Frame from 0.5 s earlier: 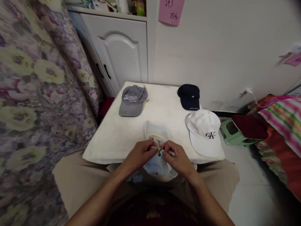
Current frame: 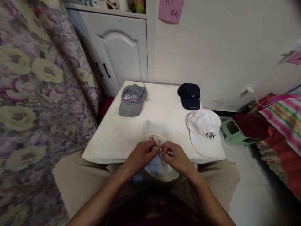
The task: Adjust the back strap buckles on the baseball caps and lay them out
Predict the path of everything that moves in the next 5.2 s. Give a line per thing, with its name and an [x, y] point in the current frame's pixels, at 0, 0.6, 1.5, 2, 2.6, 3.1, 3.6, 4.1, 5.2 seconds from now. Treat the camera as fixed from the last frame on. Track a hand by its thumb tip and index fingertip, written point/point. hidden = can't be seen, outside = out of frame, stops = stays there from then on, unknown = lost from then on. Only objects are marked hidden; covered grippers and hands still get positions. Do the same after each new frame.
light blue baseball cap: [159, 156] [159, 156] [159, 155] [159, 155] [159, 155] [159, 155] [159, 155] [160, 155] [163, 169]
left hand: [159, 149]/[158, 154] [160, 150]/[158, 155] [158, 148]/[155, 153] [159, 149]/[158, 154] [161, 150]/[157, 155] [161, 150]/[158, 156] [160, 150]/[158, 155] [161, 152]/[156, 158] [149, 139]/[144, 143]
right hand: [163, 154]/[167, 156] [163, 154]/[164, 154] [164, 156]/[163, 152] [162, 154]/[162, 154] [160, 153]/[165, 156] [160, 156]/[165, 159] [165, 156]/[167, 159] [164, 157]/[166, 160] [191, 141]/[186, 144]

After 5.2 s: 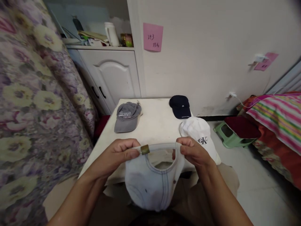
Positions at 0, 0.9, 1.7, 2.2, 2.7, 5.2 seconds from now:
light blue baseball cap: [154, 179] [153, 167] [152, 156] [152, 159] [157, 165] [163, 172]
left hand: [139, 152]/[137, 157] [140, 141]/[148, 137] [139, 133]/[143, 133] [141, 141]/[143, 141] [129, 145]/[138, 141] [147, 159]/[147, 156]
right hand: [178, 149]/[175, 153] [168, 135]/[161, 137] [167, 137]/[165, 137] [170, 144]/[164, 145] [178, 142]/[168, 141] unknown

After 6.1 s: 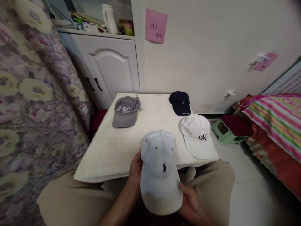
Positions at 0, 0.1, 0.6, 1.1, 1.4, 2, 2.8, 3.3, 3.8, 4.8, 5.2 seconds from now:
light blue baseball cap: [160, 170] [161, 171] [166, 170] [159, 146] [154, 99] [154, 99] stops
gray baseball cap with white lettering: [126, 112] [126, 112] [126, 112] [126, 112] [126, 112] [126, 112] [126, 112] [126, 112] [126, 112] [124, 110] [121, 102]
left hand: [148, 151]/[151, 151] [147, 151]/[151, 150] [147, 150]/[148, 148] [139, 142]/[142, 139] [139, 143]/[140, 140] [138, 144]/[141, 145] [139, 145]/[141, 145] [140, 144]/[142, 144] [139, 144]/[141, 142] [115, 126]/[114, 123] [110, 107]/[109, 105]
right hand: [179, 182]/[169, 175] [180, 191]/[171, 177] [190, 186]/[181, 172] [180, 162]/[173, 145] [164, 113]/[164, 105] [161, 109]/[162, 105] [164, 105]/[164, 106] [165, 110]/[165, 109] [154, 133]/[155, 133] stops

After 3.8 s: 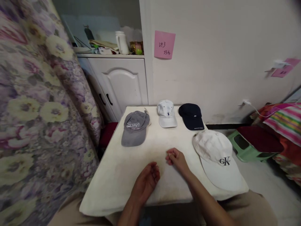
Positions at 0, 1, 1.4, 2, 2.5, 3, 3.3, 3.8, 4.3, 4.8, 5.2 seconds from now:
gray baseball cap with white lettering: [135, 127] [135, 126] [132, 118] [141, 125] [139, 125] [139, 121] [131, 97] [169, 170] [187, 202] [182, 210] [175, 160]
left hand: [152, 166]/[154, 163] [126, 143]/[125, 141] [122, 124]/[121, 122] [139, 140]/[137, 140] [138, 143]/[137, 142] [134, 132]/[131, 125] [124, 108]/[124, 100] [164, 197]/[163, 190] [156, 181]/[164, 180] [155, 187]/[156, 183] [140, 151]/[140, 142]
right hand: [168, 152]/[168, 151] [168, 155]/[167, 154] [168, 154]/[167, 154] [169, 155]/[168, 154] [167, 156]/[167, 156] [168, 157]/[167, 155] [167, 155]/[168, 155] [189, 155]/[184, 151] [203, 186]/[196, 181] [205, 176]/[196, 168] [217, 150]/[206, 139]

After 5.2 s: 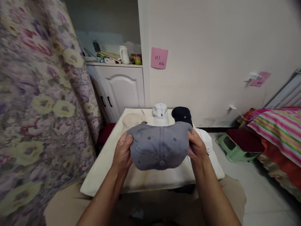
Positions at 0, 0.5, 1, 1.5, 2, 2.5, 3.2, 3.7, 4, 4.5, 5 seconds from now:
gray baseball cap with white lettering: [160, 146] [164, 193] [166, 196] [165, 192] [164, 196] [163, 198] [161, 192] [160, 195] [161, 196] [161, 195] [160, 194]
left hand: [133, 134]/[134, 129] [150, 183]/[151, 185] [155, 184]/[156, 183] [157, 181]/[158, 180] [161, 178]/[159, 178] [160, 177]/[158, 183] [155, 172]/[155, 178] [157, 173]/[156, 179] [158, 178]/[158, 170] [155, 177]/[156, 171] [153, 176]/[153, 171]
right hand: [184, 132]/[180, 127] [191, 187]/[181, 187] [194, 193]/[184, 191] [181, 177]/[180, 176] [162, 179]/[164, 179] [161, 174]/[165, 177] [169, 161]/[166, 167] [158, 174]/[161, 178] [158, 170]/[162, 176] [163, 163]/[162, 170] [160, 166]/[161, 175]

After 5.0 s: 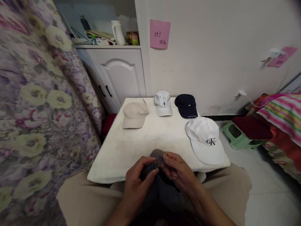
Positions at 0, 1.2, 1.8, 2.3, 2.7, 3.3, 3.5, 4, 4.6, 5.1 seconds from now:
left hand: [156, 168]/[156, 163] [156, 166]/[158, 161] [159, 168]/[161, 164] [161, 171]/[162, 165] [161, 171]/[162, 166] [164, 175]/[165, 171] [163, 175]/[165, 169] [161, 174]/[160, 168] [162, 176]/[162, 172] [160, 175]/[160, 178]
right hand: [163, 158]/[164, 166] [161, 161]/[161, 166] [162, 164]/[162, 166] [162, 163]/[164, 162] [165, 166]/[166, 163] [165, 168]/[167, 166] [166, 169]/[166, 167] [165, 169]/[165, 166] [163, 172]/[164, 167] [161, 179]/[161, 168]

